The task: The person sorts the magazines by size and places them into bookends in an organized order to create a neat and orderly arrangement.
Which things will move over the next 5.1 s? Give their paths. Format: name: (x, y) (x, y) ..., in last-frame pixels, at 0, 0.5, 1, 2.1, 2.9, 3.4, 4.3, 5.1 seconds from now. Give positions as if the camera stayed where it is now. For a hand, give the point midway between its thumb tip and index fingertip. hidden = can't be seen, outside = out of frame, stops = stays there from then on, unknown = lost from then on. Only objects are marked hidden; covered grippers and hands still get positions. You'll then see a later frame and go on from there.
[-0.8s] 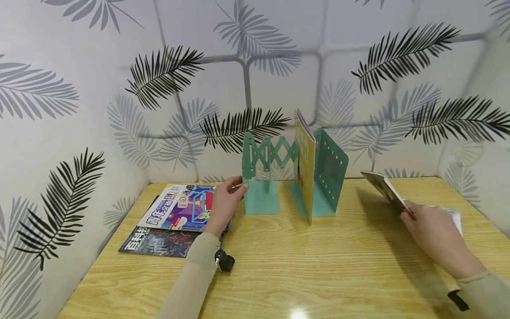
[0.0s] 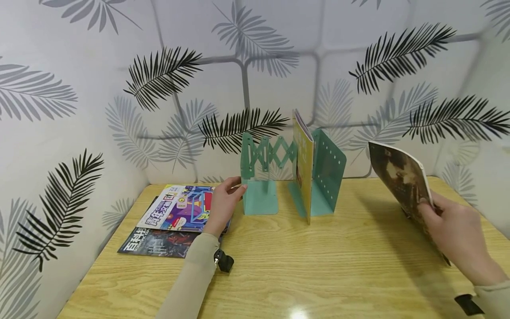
magazine with white-blue front and dark back cover: (409, 191) (415, 189) (417, 192) (398, 202) (378, 194) (363, 187) (347, 179) (338, 176)
right hand: (408, 195) (421, 194) (426, 198) (412, 209) (393, 202) (375, 193) (357, 182) (345, 180)

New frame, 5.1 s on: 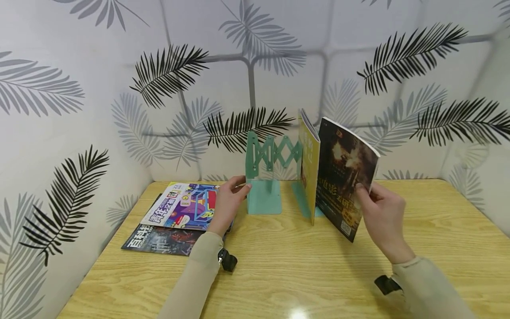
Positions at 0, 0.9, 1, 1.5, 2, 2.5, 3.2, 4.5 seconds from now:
magazine with white-blue front and dark back cover: (344, 177) (335, 172) (334, 172) (330, 171) (328, 169) (326, 167) (324, 166) (318, 167)
right hand: (351, 181) (336, 179) (335, 180) (331, 179) (325, 175) (321, 172) (317, 171) (311, 168)

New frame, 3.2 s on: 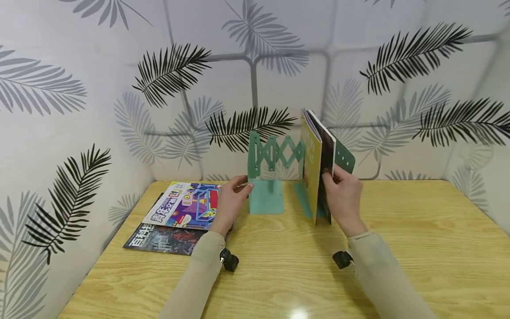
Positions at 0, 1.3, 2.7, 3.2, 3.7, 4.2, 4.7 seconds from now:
right hand: (319, 171) (313, 167) (311, 170) (314, 168) (331, 154) (347, 150) (345, 157)

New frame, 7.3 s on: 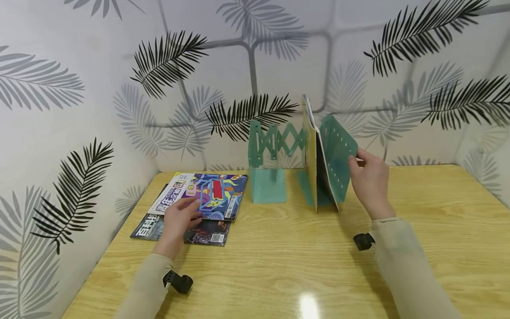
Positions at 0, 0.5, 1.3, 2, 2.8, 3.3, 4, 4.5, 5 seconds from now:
left hand: (204, 195) (189, 204) (176, 207) (180, 202) (188, 191) (187, 191) (194, 190) (192, 189) (192, 183)

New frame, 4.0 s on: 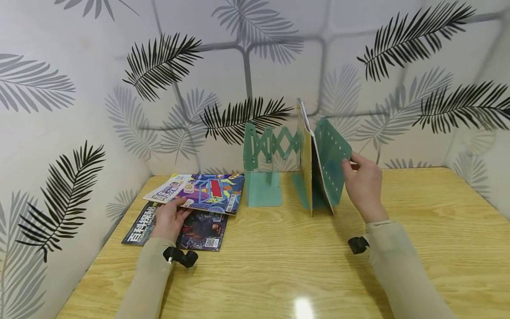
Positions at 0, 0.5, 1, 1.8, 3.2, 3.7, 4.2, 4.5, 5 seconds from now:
colorful purple magazine with white title band: (196, 192) (194, 192) (194, 189) (193, 180) (192, 170) (198, 167) (202, 169) (200, 172) (199, 175)
left hand: (188, 194) (186, 192) (186, 187) (188, 177) (189, 170) (196, 170) (201, 171) (201, 173) (200, 175)

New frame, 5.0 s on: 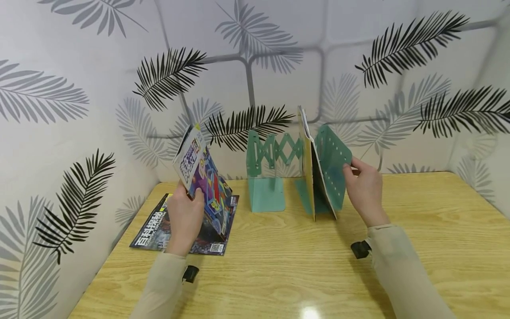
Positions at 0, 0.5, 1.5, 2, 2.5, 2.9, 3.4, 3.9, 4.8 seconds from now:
colorful purple magazine with white title band: (204, 180) (205, 183) (208, 194) (211, 201) (216, 204) (221, 204) (231, 196) (240, 197) (245, 188)
left hand: (204, 180) (203, 185) (205, 198) (208, 204) (211, 208) (216, 208) (224, 200) (233, 201) (240, 191)

